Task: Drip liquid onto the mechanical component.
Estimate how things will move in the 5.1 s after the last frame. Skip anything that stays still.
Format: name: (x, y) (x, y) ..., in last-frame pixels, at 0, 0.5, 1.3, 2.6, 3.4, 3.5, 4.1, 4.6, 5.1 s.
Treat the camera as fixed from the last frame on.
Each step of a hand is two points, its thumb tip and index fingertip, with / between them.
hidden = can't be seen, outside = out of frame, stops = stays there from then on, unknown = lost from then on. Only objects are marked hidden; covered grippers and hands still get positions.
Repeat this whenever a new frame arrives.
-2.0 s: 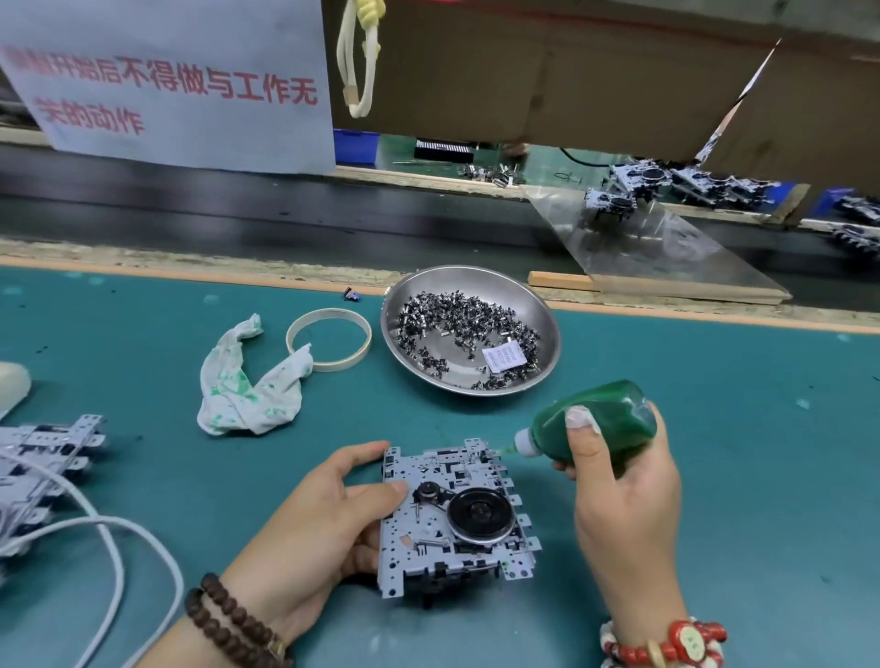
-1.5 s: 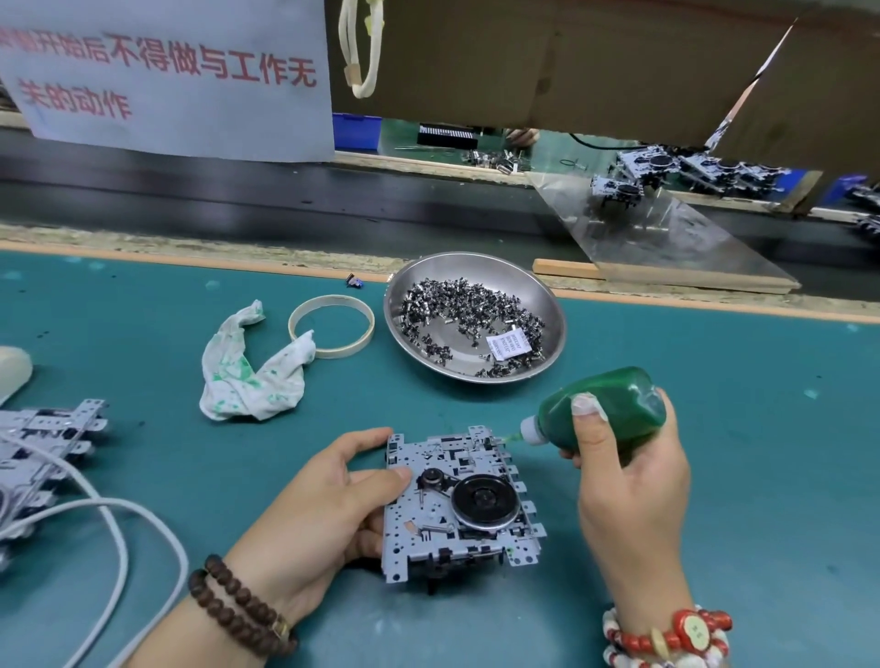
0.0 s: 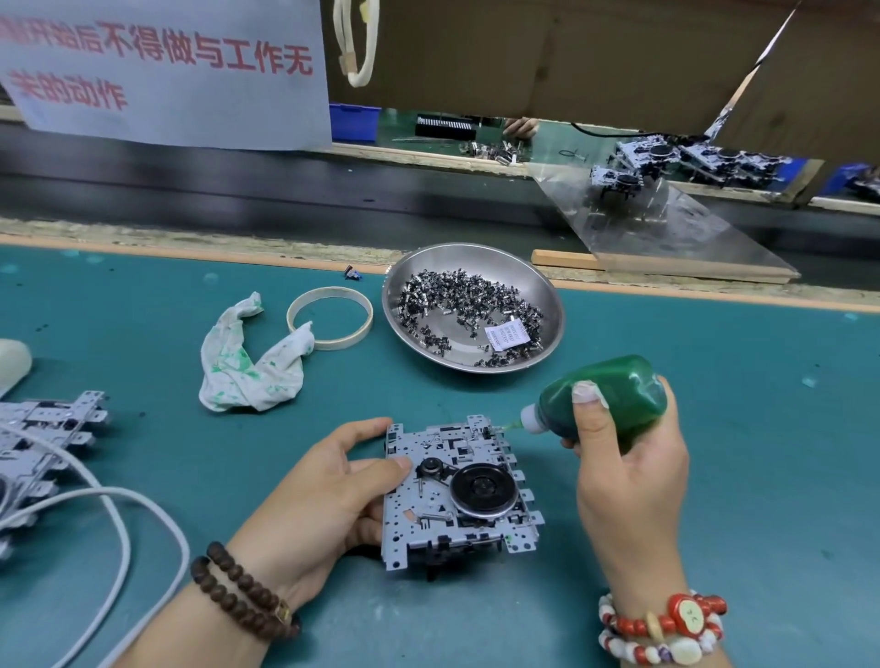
green squeeze bottle: (600, 399) (601, 400) (544, 441) (536, 447) (574, 435) (567, 428) (591, 449) hidden hidden
metal cassette mechanism with black wheel: (457, 493) (457, 493) (461, 513) (463, 514) (463, 512) (460, 506) (441, 426) (588, 309) (664, 237)
left hand: (411, 454)/(400, 416) (411, 457)/(401, 416) (415, 468)/(403, 413) (418, 464)/(405, 409) (417, 467)/(405, 411) (418, 467)/(413, 414) (405, 408)/(397, 364) (548, 281)/(526, 244) (630, 212)/(606, 194)
right hand: (577, 388)/(584, 393) (580, 389)/(585, 393) (537, 422)/(511, 431) (535, 432)/(513, 429) (601, 417)/(564, 391) (608, 414)/(549, 403) (566, 453)/(585, 414) (816, 346)/(772, 376) (704, 260)/(697, 263)

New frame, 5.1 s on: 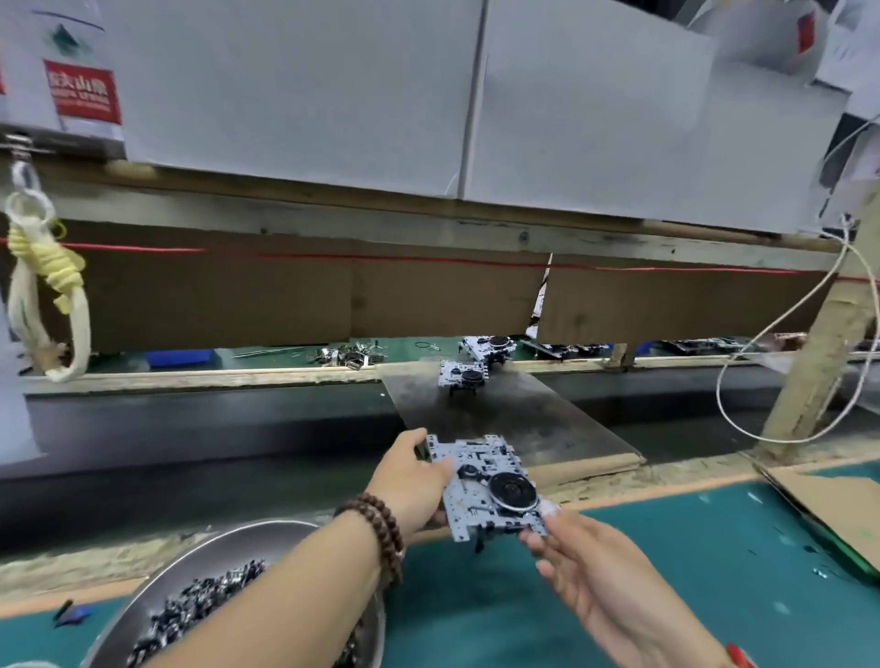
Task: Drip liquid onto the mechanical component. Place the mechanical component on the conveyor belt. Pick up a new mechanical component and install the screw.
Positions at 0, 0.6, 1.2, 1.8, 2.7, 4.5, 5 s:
metal cassette mechanism with black wheel: (484, 486) (464, 408) stops
left hand: (448, 453)/(426, 426) (449, 404)/(427, 379) (352, 495)/(327, 456) unknown
right hand: (531, 510)/(526, 515) (494, 436)/(509, 439) (329, 486)/(298, 494) unknown

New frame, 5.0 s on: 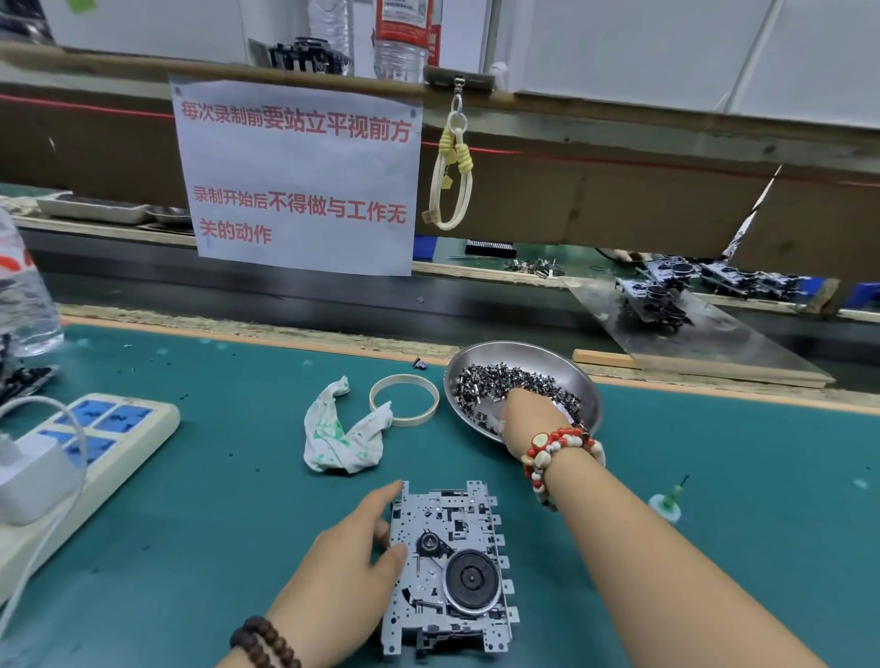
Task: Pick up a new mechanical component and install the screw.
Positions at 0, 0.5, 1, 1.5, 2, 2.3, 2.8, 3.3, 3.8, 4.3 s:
metal cassette mechanism with black wheel: (448, 566) (458, 574) (467, 591) (473, 590) stops
small black screw part: hidden (490, 418) (504, 480) (498, 493) hidden hidden hidden hidden hidden hidden
left hand: (401, 521)/(405, 457) (453, 471)/(462, 443) (469, 496)/(485, 479) (474, 493)/(491, 490) (487, 500)/(492, 496) (488, 503)/(490, 505) (491, 510)/(496, 506) (491, 511)/(489, 514) (479, 512)/(482, 519) (482, 511)/(490, 519)
right hand: (505, 410)/(506, 413) (484, 421)/(484, 426) (497, 485)/(493, 470) (495, 501)/(491, 503) (488, 500)/(493, 509) (481, 498)/(486, 513) (484, 494)/(492, 522) (482, 500)/(483, 510) (480, 505)/(484, 508) (484, 507)/(491, 522)

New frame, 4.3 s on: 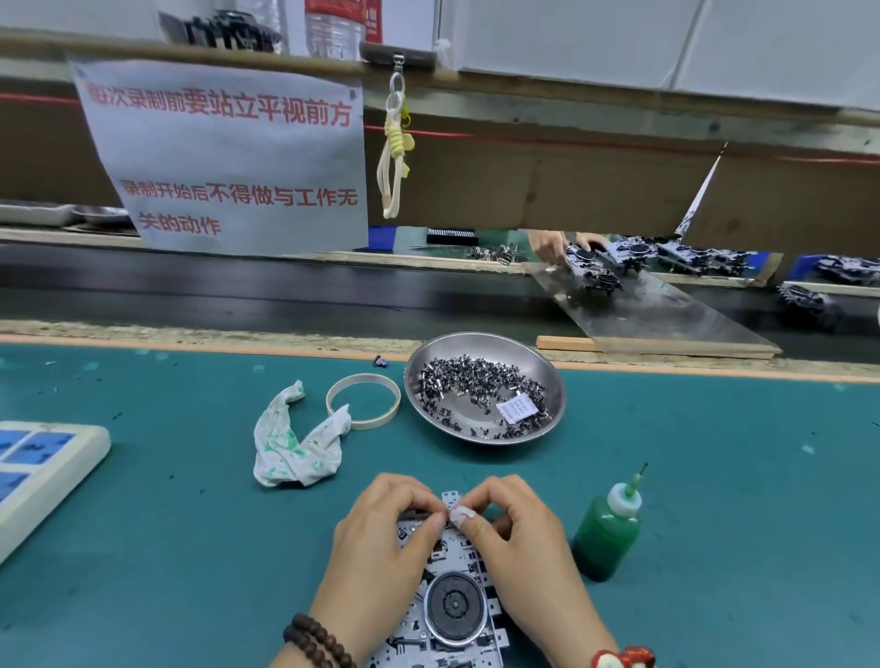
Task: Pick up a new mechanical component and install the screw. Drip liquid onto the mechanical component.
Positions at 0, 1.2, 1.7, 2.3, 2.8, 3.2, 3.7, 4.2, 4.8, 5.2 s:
green squeeze bottle: (605, 534) (605, 534) (605, 534) (605, 534) (598, 526) (622, 447) (598, 443) (579, 458) (573, 458) (569, 457)
metal cassette mechanism with black wheel: (447, 595) (445, 594) (446, 596) (478, 614) (469, 617) (474, 602) (479, 579) stops
left hand: (445, 514)/(453, 522) (451, 508)/(451, 520) (456, 525)/(475, 529) (464, 510)/(477, 485) (474, 506)/(488, 511) (480, 498)/(483, 506) stops
right hand: (447, 509)/(454, 526) (451, 517)/(451, 518) (460, 520)/(457, 501) (592, 569)/(673, 497) (594, 538)/(594, 517) (626, 440)/(598, 424) (574, 445)/(571, 438) (553, 465)/(551, 458) (548, 460)/(543, 462) (546, 458)/(538, 459)

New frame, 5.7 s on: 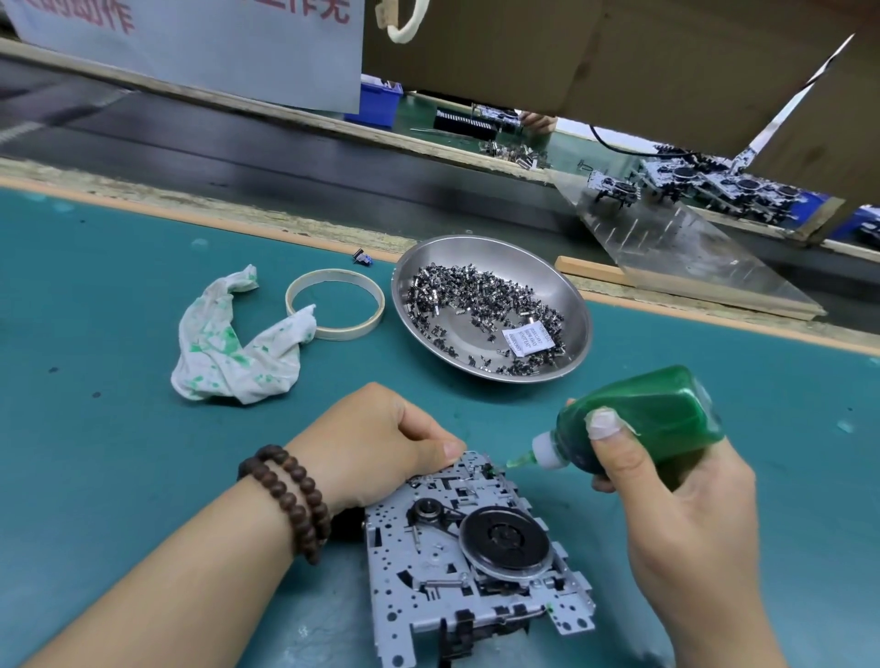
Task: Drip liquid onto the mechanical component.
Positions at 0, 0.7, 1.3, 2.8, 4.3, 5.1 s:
green squeeze bottle: (634, 421) (639, 421) (642, 422) (544, 437) (607, 403) (552, 440)
metal cassette mechanism with black wheel: (469, 550) (468, 550) (457, 551) (462, 514) (438, 500) (614, 370)
left hand: (469, 442)/(472, 455) (472, 441)/(476, 453) (469, 426)/(478, 429) (452, 396)/(460, 396) (379, 487)/(350, 422) unknown
right hand: (580, 414)/(587, 421) (591, 412)/(587, 427) (673, 435)/(599, 409) (507, 439)/(500, 423) (645, 391)/(601, 397) unknown

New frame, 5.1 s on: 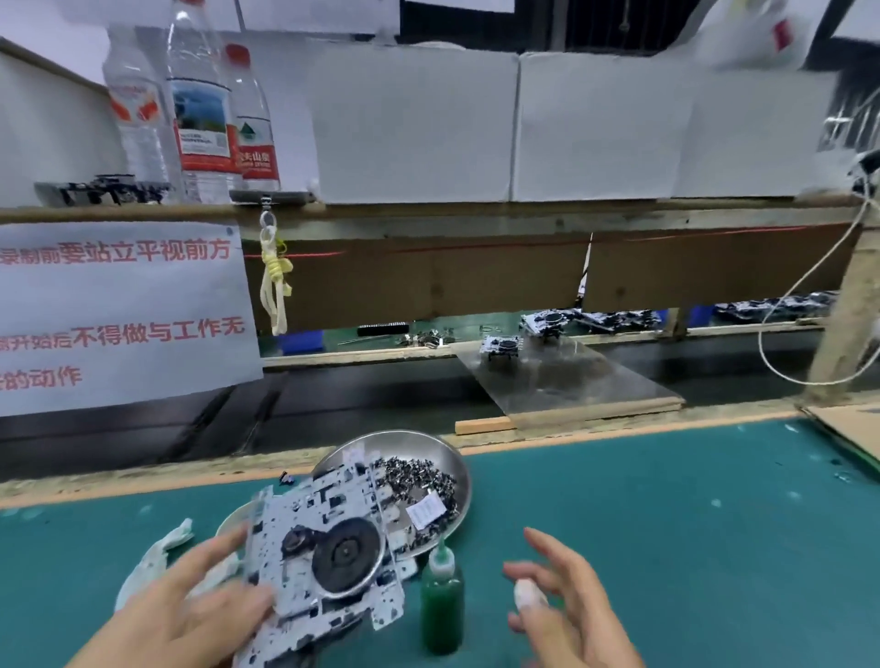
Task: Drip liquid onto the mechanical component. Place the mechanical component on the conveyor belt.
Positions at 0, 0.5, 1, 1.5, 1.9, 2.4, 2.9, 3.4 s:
green squeeze bottle: (441, 606) (441, 606) (441, 606) (441, 606) (441, 606) (437, 588) (267, 627) (254, 633)
metal cassette mechanism with black wheel: (493, 518) (549, 441) (547, 410) (550, 354) stops
green-stained white tissue: (162, 567) (162, 567) (162, 567) (162, 567) (162, 567) (161, 594) (122, 629) (98, 621)

